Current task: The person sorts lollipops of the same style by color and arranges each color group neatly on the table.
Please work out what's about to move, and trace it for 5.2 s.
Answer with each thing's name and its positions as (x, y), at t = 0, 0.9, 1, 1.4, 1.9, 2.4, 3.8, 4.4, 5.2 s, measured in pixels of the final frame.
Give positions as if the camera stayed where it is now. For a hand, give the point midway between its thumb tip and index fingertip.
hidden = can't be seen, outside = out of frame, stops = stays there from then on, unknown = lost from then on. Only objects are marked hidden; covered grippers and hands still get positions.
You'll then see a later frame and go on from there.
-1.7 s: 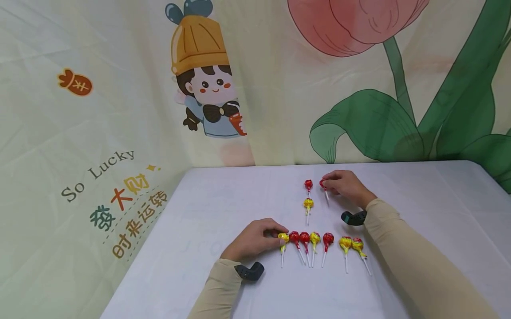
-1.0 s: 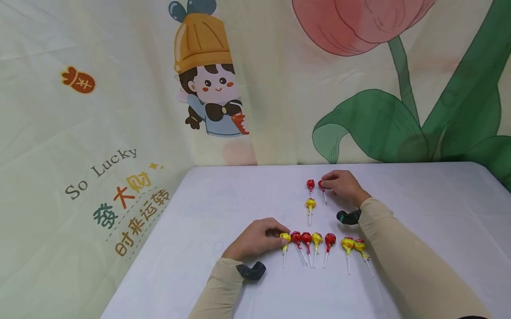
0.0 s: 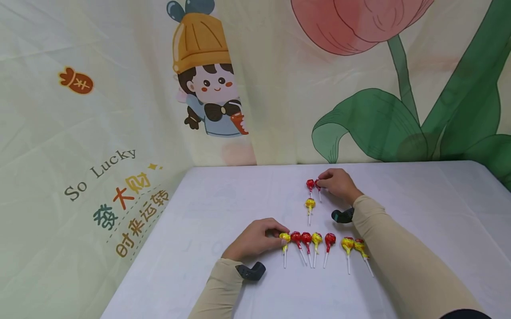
yellow lollipop: (285, 243) (285, 243) (285, 243) (285, 243) (285, 243) (285, 243) (283, 242) (281, 235) (281, 224)
left hand: (274, 236) (274, 235) (274, 235) (274, 235) (274, 234) (274, 234) (271, 233) (269, 226) (268, 215)
right hand: (303, 181) (305, 180) (306, 179) (312, 178) (321, 184) (327, 193) (340, 225) (344, 235) (343, 241)

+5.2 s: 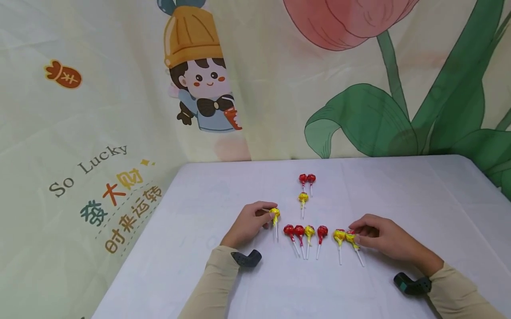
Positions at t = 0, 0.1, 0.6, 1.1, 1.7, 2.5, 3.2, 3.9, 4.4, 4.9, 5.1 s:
yellow lollipop: (275, 217) (276, 216) (282, 209) (287, 205) (289, 201) (292, 200) stops
left hand: (263, 209) (264, 207) (269, 201) (274, 197) (276, 194) (279, 193) (282, 194) (282, 193) (282, 192) (280, 191) (277, 191)

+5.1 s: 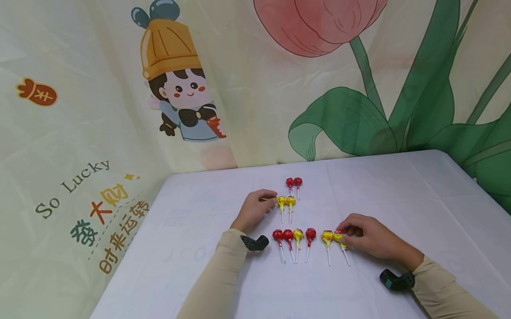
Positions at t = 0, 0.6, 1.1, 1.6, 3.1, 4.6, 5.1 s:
yellow lollipop: (340, 241) (342, 241) (343, 238) (344, 234) (346, 219) (322, 202) (311, 202)
left hand: (264, 196) (259, 206) (261, 214) (262, 221) (265, 230) (263, 233) (263, 233)
right hand: (324, 234) (325, 232) (326, 229) (327, 225) (328, 211) (305, 192) (295, 194)

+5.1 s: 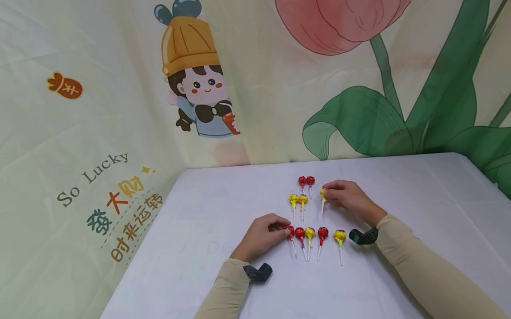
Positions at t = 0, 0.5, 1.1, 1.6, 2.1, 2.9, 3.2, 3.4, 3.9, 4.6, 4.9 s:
yellow lollipop: (323, 198) (316, 200) (314, 202) stops
right hand: (308, 189) (302, 193) (298, 196) stops

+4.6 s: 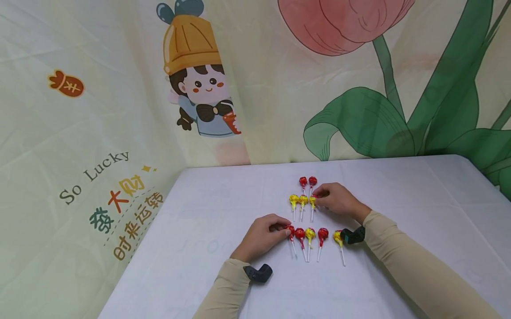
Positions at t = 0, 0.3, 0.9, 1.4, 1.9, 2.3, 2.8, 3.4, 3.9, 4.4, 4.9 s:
red lollipop: (291, 235) (291, 235) (291, 235) (289, 232) (285, 227) (283, 222) (281, 211) (281, 198) (282, 190) (285, 185) (285, 179)
right hand: (299, 197) (299, 198) (299, 198) (303, 198) (313, 202) (324, 211) (325, 219) (326, 230) stops

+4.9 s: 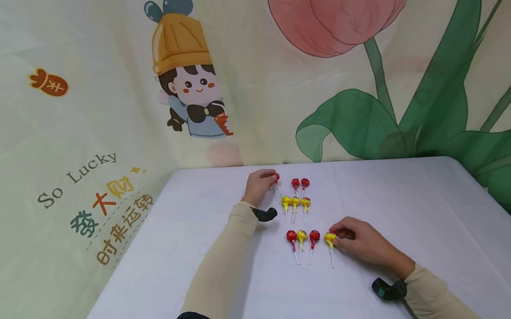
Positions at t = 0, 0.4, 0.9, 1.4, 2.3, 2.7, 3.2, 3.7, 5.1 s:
red lollipop: (277, 181) (281, 184) (285, 185) stops
yellow lollipop: (331, 243) (331, 243) (331, 243) (331, 243) (331, 243) (331, 243) (330, 242) (331, 241) (331, 227)
left hand: (263, 174) (268, 176) (271, 177) (273, 178) (273, 178) (270, 177) (267, 178) (267, 184) (268, 212)
right hand: (316, 234) (317, 234) (318, 234) (317, 234) (318, 234) (317, 233) (316, 234) (317, 233) (316, 219)

